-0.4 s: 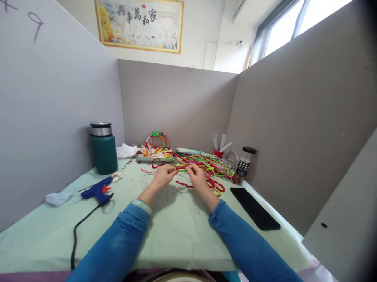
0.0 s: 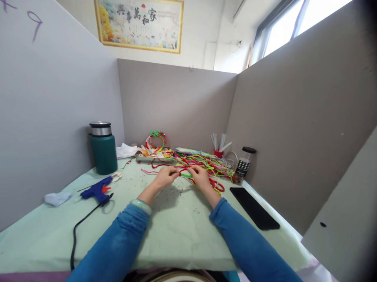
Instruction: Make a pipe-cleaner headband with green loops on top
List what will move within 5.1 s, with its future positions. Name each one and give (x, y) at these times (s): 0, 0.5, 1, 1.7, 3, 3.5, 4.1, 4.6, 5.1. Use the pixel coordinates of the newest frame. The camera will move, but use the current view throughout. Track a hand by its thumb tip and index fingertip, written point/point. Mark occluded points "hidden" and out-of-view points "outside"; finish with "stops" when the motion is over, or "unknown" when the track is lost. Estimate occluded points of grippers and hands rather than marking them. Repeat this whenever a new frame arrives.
left hand: (179, 174)/(180, 177) (179, 173)/(183, 171) (173, 165)/(177, 162) (173, 164)/(177, 163) (178, 171)/(183, 167) (179, 169)/(181, 168) (181, 170)/(181, 169) (186, 177)/(190, 175) (180, 168)/(182, 167)
right hand: (189, 168)/(190, 173) (191, 167)/(190, 167) (190, 169)/(187, 169) (188, 170)/(185, 167) (186, 171)/(181, 168) (184, 172)/(180, 168) (190, 167)/(184, 166) (186, 167)/(185, 176) (191, 163)/(184, 169)

